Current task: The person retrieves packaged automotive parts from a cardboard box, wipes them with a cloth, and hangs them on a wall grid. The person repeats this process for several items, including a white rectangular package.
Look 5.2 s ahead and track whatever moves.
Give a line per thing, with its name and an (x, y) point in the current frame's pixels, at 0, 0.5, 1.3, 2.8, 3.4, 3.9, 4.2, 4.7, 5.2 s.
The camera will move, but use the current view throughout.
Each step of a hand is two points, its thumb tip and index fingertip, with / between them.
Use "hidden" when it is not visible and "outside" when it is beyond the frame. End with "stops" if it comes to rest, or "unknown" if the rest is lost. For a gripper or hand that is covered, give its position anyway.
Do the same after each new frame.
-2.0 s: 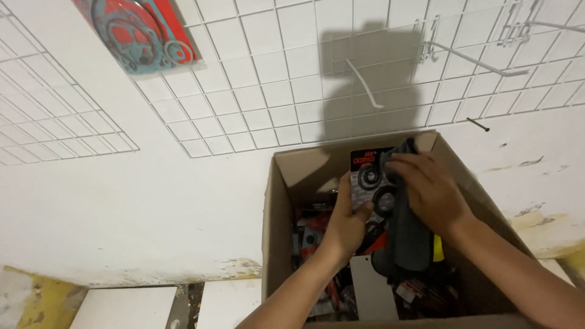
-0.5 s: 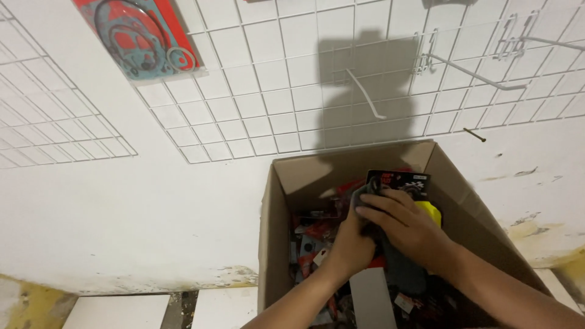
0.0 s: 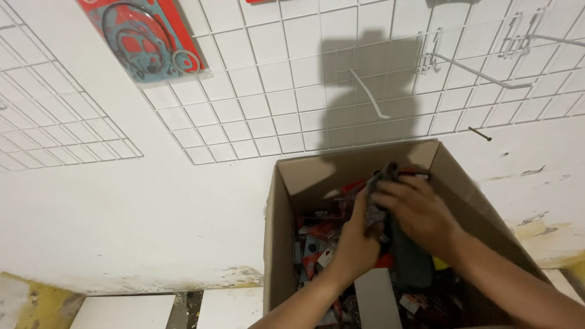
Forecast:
oil seal pack with white card back: (384, 212) (360, 193) (358, 191) (369, 185) (376, 191) (377, 188) (398, 183) (390, 199) (390, 208)
dark grey and yellow cloth: (408, 247) (397, 246) (406, 241) (400, 244) (408, 252) (399, 270) (400, 263) (412, 246) (420, 239)
left hand: (373, 232)/(371, 184) (350, 202)/(335, 169) (346, 191)/(316, 165) (349, 193)/(344, 192) (351, 190)/(346, 191) (352, 192)/(345, 192) (381, 217)/(382, 184) (384, 219)/(384, 185) (392, 228)/(393, 189)
right hand: (391, 207)/(378, 197) (388, 228)/(371, 216) (405, 198)/(387, 200) (392, 214)/(383, 196) (391, 215)/(382, 201) (388, 241)/(370, 233) (390, 224)/(374, 209) (398, 199)/(389, 188) (418, 185)/(409, 170)

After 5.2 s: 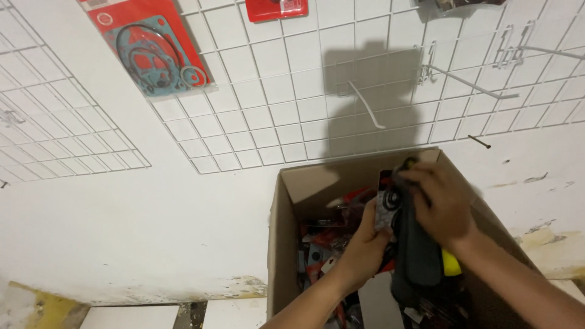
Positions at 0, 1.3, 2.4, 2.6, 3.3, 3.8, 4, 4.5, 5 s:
oil seal pack with white card back: (388, 212) (377, 200) (360, 188) (361, 188) (363, 187) (372, 192) (384, 187) (380, 187) (378, 193)
dark grey and yellow cloth: (419, 242) (423, 248) (392, 276) (410, 245) (395, 260) (390, 276) (393, 263) (400, 266) (406, 257)
left hand: (390, 231)/(392, 193) (371, 202)/(346, 172) (344, 199)/(350, 190) (347, 198)/(346, 194) (352, 198)/(352, 196) (354, 202)/(366, 192) (361, 202)/(361, 196) (363, 202)/(365, 182) (364, 213)/(362, 186)
right hand: (416, 189)/(406, 175) (417, 186)/(400, 184) (377, 245)/(366, 237) (408, 199)/(399, 188) (390, 218)/(380, 205) (380, 255)/(366, 245) (385, 224)/(376, 205) (390, 221)/(380, 205) (393, 221)/(384, 209)

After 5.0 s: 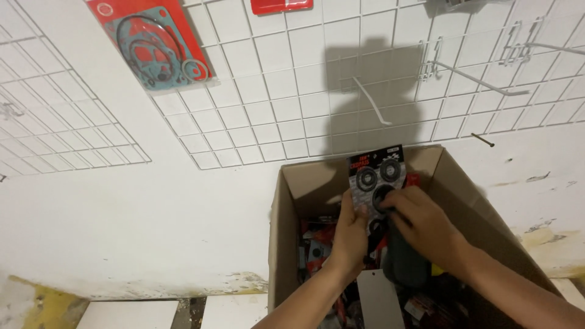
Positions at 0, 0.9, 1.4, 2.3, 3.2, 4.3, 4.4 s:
oil seal pack with white card back: (378, 190) (382, 199) (386, 203) (389, 212) (364, 191) (379, 203) (380, 204)
dark grey and yellow cloth: (406, 254) (407, 252) (413, 245) (420, 246) (410, 254) (373, 246) (360, 253)
left hand: (364, 210)/(363, 183) (376, 217)/(374, 187) (380, 222)/(380, 190) (374, 234)/(379, 192) (346, 196)/(337, 171) (351, 190)/(394, 196) (346, 191)/(387, 198)
right hand: (394, 218)/(384, 206) (397, 202)/(391, 192) (408, 197)/(399, 187) (417, 185)/(407, 175) (402, 212)/(391, 207) (375, 262)/(368, 246) (370, 264)/(360, 254)

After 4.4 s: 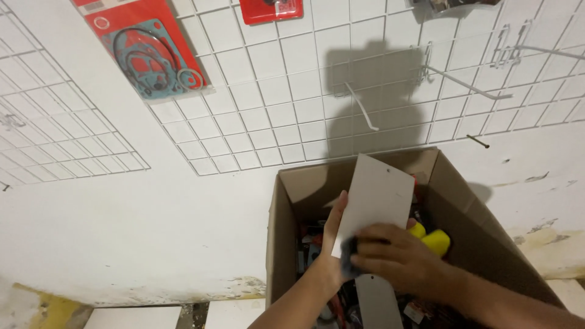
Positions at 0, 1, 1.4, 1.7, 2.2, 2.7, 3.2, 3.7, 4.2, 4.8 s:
oil seal pack with white card back: (376, 208) (379, 213) (379, 213) (373, 228) (373, 227) (356, 212) (370, 209) (345, 199) (329, 205) (367, 212)
dark grey and yellow cloth: (356, 258) (383, 276) (391, 281) (408, 253) (407, 259) (392, 256) (396, 273) (394, 282) (385, 267) (410, 257)
left hand: (342, 196)/(383, 203) (350, 197)/(393, 202) (353, 198)/(394, 202) (358, 201)/(388, 207) (359, 201)/(387, 208) (335, 192)/(356, 171) (359, 205)/(330, 186) (328, 199)/(309, 192) (314, 196)/(339, 185) (363, 213)/(376, 214)
right hand: (366, 269)/(356, 259) (369, 274)/(354, 262) (369, 271)/(356, 256) (398, 189)/(395, 178) (389, 213)/(378, 200) (381, 225)/(376, 213) (406, 198)/(397, 191) (372, 248)/(364, 237) (388, 245)/(360, 230) (403, 199)/(395, 186)

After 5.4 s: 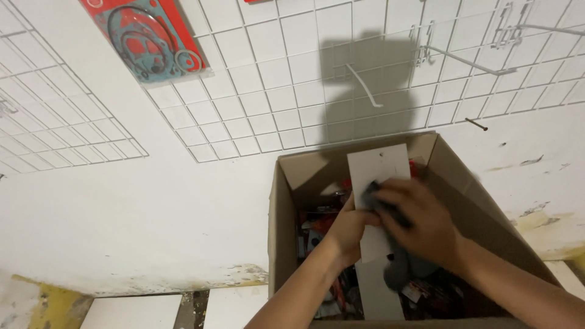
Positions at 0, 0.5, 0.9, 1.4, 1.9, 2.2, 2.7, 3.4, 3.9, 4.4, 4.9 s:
oil seal pack with white card back: (380, 194) (360, 226) (358, 227) (359, 220) (359, 210) (355, 228) (363, 228) (360, 230) (343, 228) (342, 230) (334, 223)
dark grey and yellow cloth: (400, 251) (409, 263) (407, 260) (394, 258) (378, 241) (401, 256) (391, 257) (356, 207) (380, 256) (404, 260) (409, 264)
left hand: (386, 223)/(370, 187) (354, 230)/(362, 226) (351, 242)/(350, 227) (370, 256)/(340, 213) (368, 251)/(347, 222) (373, 262)/(337, 210) (381, 263)/(342, 217) (370, 268)/(333, 208) (351, 248)/(306, 220) (349, 244)/(304, 220) (342, 241)/(314, 225)
right hand: (380, 210)/(373, 192) (401, 229)/(386, 194) (405, 243)/(397, 217) (392, 241)/(370, 228) (359, 246)/(343, 232) (365, 219)/(345, 204) (361, 225)/(341, 215) (369, 228)/(351, 216) (399, 261)/(381, 265) (417, 253)/(390, 249) (425, 254)/(395, 238)

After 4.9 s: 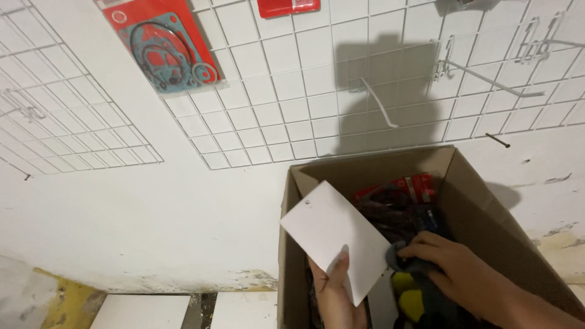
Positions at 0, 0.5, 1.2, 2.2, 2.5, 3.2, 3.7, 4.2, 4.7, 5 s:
oil seal pack with white card back: (338, 239) (351, 242) (348, 230) (347, 240) (358, 223) (351, 236) (352, 241) (346, 237) (354, 237) (356, 240)
dark grey and yellow cloth: (416, 288) (400, 282) (370, 261) (380, 274) (376, 283) (376, 285) (384, 287) (412, 286) (393, 282) (406, 282)
left hand: (345, 260)/(317, 240) (333, 245)/(354, 240) (321, 249)/(341, 234) (331, 250)/(344, 236) (331, 247)/(345, 242) (331, 242)/(359, 234) (326, 242)/(348, 236) (329, 243)/(327, 226) (337, 241)/(337, 224) (357, 251)/(340, 229)
right hand: (434, 278)/(402, 259) (401, 261)/(379, 231) (354, 286)/(336, 251) (364, 228)/(344, 208) (345, 245)/(325, 215) (347, 238)/(327, 205) (355, 236)/(331, 201) (421, 277)/(383, 237) (376, 261)/(357, 234) (388, 236)/(369, 204)

